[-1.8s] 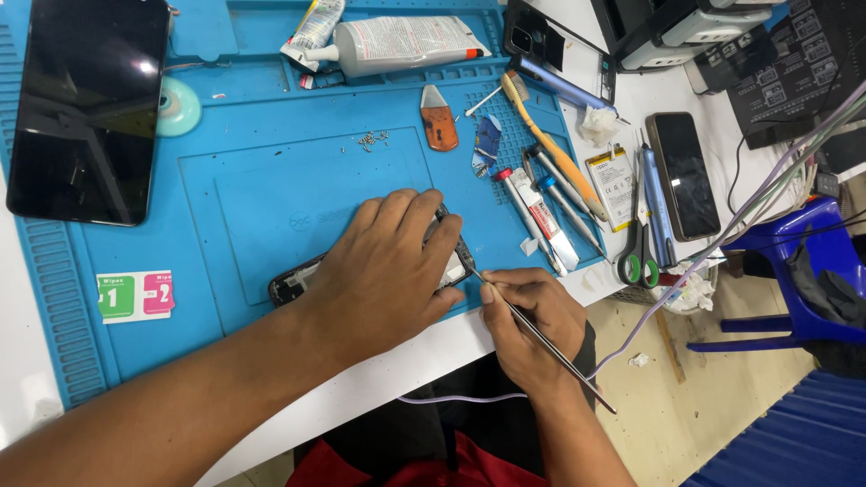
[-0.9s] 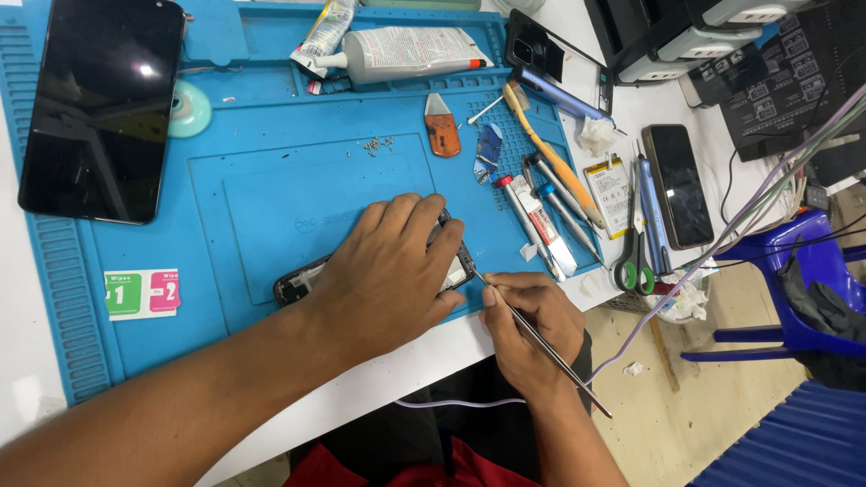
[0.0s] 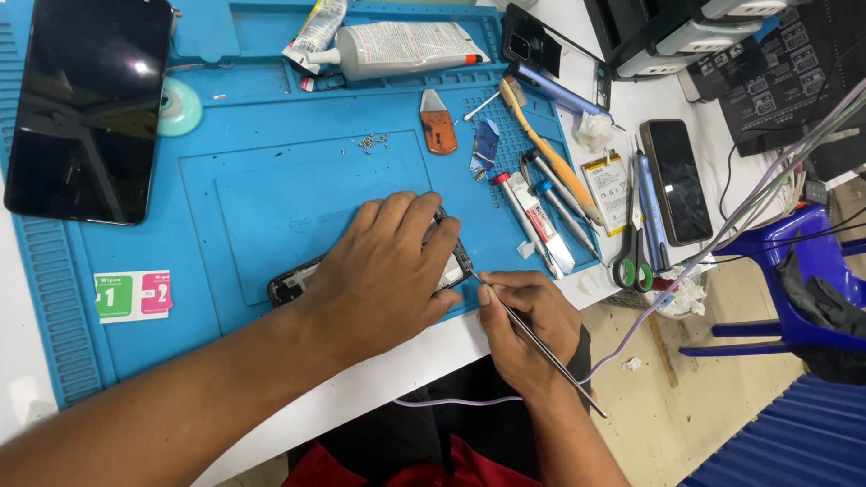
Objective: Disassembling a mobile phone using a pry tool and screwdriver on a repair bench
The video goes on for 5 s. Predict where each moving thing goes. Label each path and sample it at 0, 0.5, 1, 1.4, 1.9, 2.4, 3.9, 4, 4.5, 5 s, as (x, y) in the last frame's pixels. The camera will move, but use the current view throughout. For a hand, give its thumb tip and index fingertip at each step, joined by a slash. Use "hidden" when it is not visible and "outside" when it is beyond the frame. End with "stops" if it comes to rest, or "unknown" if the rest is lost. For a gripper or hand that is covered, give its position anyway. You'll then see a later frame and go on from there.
left hand: (462, 300)/(450, 226) (461, 300)/(450, 226) (461, 300)/(449, 226) (461, 297)/(451, 225) (459, 299)/(449, 226) (460, 300)/(450, 225) (457, 299)/(461, 239) stops

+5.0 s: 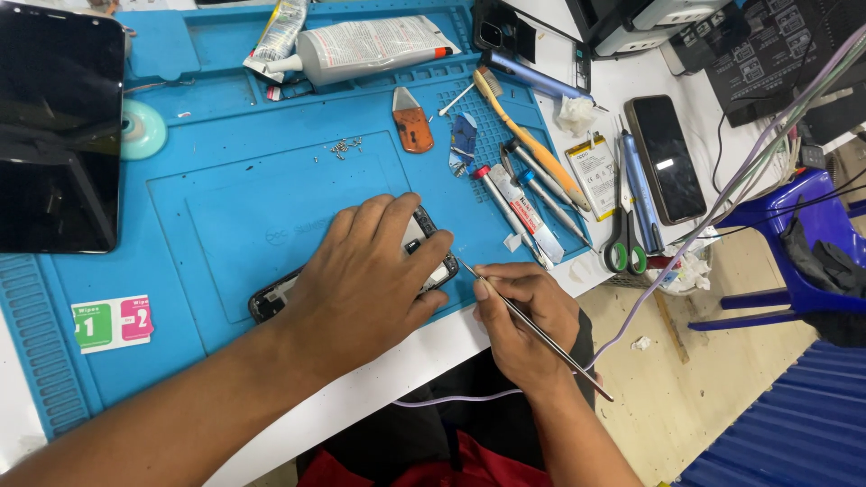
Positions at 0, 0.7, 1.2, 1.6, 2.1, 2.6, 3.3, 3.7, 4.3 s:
thin metal pry tool: (537, 331) (528, 326) (545, 319) (558, 325) (537, 333) (542, 324) (527, 326) stops
left hand: (442, 300)/(441, 241) (442, 300)/(442, 250) (449, 280)/(451, 268) (423, 240)/(425, 262) (458, 316)/(424, 286) (446, 299)/(446, 248) stops
right hand: (481, 282)/(491, 293) (470, 279)/(476, 280) (480, 285)/(490, 287) (493, 287)/(500, 300) (476, 280)/(485, 291) (482, 277)/(489, 289) (468, 277)/(477, 281) (476, 281)/(484, 290) (473, 279)/(481, 287)

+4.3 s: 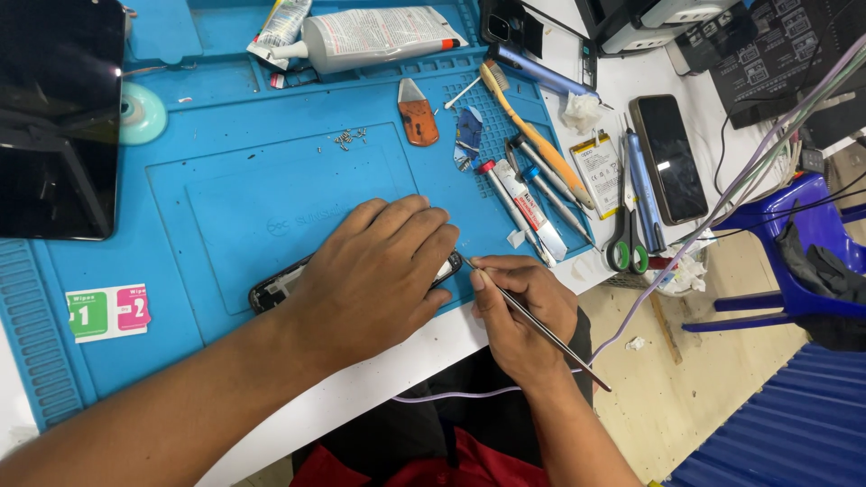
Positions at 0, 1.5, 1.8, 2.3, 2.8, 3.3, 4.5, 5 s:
thin metal pry tool: (536, 325) (541, 316) (539, 318) (535, 311) (542, 299) (548, 315) stops
right hand: (478, 274)/(486, 283) (479, 272)/(486, 278) (478, 271)/(484, 278) (472, 269)/(479, 268) (478, 265)/(484, 264) (485, 269)/(491, 277) stops

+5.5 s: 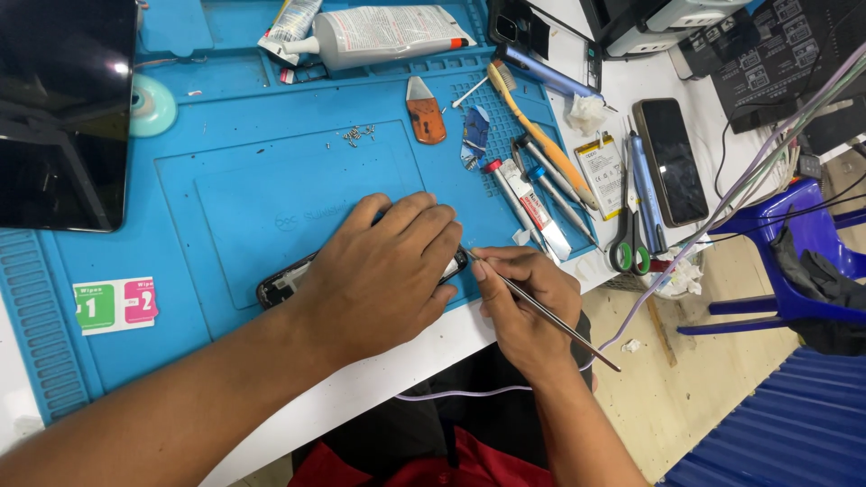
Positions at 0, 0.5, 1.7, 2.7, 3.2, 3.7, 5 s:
thin metal pry tool: (543, 310) (551, 306) (544, 306) (535, 292) (556, 293) (564, 299) (531, 287)
opened black phone chassis: (361, 258) (361, 258) (362, 258) (371, 262) (388, 261) (388, 261) (368, 261)
left hand: (457, 287)/(456, 228) (456, 289)/(455, 231) (455, 283)/(455, 228) (453, 286)/(469, 228) (462, 261)/(469, 258) (454, 227)/(433, 243) (452, 292)/(451, 219)
right hand: (481, 266)/(488, 272) (487, 263)/(492, 272) (479, 264)/(486, 269) (485, 256)/(486, 252) (498, 273)/(497, 268) (507, 259)/(509, 269) (467, 250)/(469, 251)

